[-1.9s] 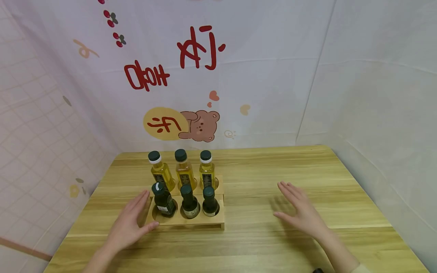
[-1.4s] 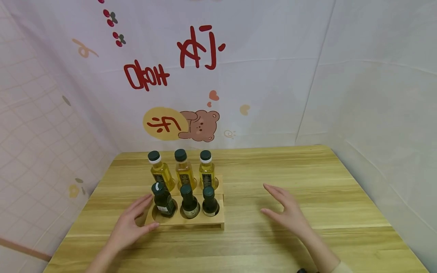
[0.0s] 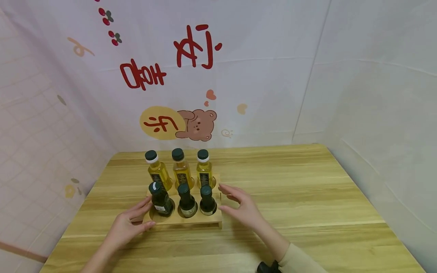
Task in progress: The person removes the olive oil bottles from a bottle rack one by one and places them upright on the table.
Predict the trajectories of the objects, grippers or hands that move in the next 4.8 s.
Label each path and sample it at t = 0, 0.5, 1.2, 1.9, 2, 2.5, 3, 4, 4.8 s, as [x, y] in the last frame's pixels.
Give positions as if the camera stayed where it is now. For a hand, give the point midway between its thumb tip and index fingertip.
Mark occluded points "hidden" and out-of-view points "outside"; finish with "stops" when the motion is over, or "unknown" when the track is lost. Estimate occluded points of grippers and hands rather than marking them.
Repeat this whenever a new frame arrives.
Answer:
small dark green olive oil bottle: [208, 201] [208, 201] [207, 201] [208, 201] [208, 199] [225, 184] [267, 176] [298, 172] [298, 171]
right hand: [220, 197] [212, 194] [205, 193] [205, 192] [207, 190] [229, 173] [272, 166] [305, 159] [306, 159]

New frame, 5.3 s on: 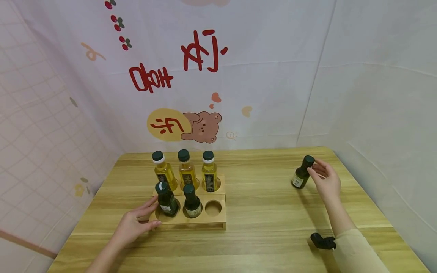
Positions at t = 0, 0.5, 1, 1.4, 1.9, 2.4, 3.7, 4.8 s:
right hand: [314, 164] [309, 172] [293, 176] [279, 180] [257, 185] [234, 192] [195, 196] [187, 192]

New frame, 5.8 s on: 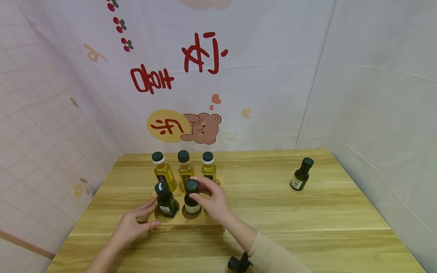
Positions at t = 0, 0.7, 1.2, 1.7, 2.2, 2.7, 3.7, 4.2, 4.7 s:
round dark green olive oil bottle: [193, 198] [215, 188] [245, 186] [267, 189] [287, 190] [306, 192] [310, 191] stops
right hand: [190, 188] [218, 177] [249, 175] [273, 178] [296, 178] [315, 181] [320, 179] stops

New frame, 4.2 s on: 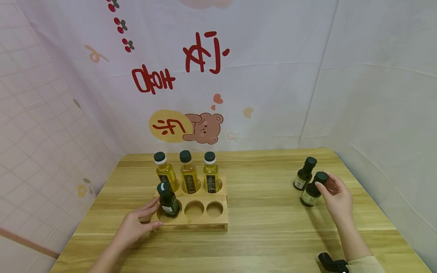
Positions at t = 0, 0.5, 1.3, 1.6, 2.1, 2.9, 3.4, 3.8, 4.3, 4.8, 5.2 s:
right hand: [322, 178] [322, 179] [331, 184] [333, 184] [318, 185] [266, 191] [237, 197] [216, 202] [196, 204] [184, 200] [174, 194]

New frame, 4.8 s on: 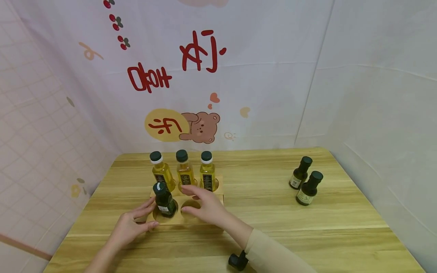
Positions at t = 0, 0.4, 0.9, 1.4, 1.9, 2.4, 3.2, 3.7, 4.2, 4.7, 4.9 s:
square dark olive oil bottle with white-marked cap: [164, 200] [164, 200] [164, 200] [164, 200] [164, 200] [164, 201] [165, 194] [180, 189] [209, 187] [242, 191] [254, 192]
right hand: [180, 200] [171, 194] [161, 190] [156, 188] [156, 189] [158, 191] [160, 185] [177, 180] [209, 177] [246, 181] [259, 182]

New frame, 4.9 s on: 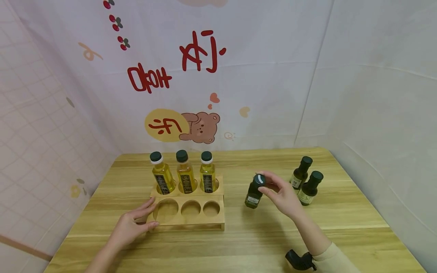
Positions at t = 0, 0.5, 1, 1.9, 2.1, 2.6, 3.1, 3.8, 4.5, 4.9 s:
square dark olive oil bottle with white-marked cap: [255, 192] [283, 194] [307, 199] [322, 203] stops
right hand: [259, 182] [290, 184] [317, 189] [333, 193] [332, 193] [332, 195] [332, 194] [322, 179] [290, 177] [267, 177]

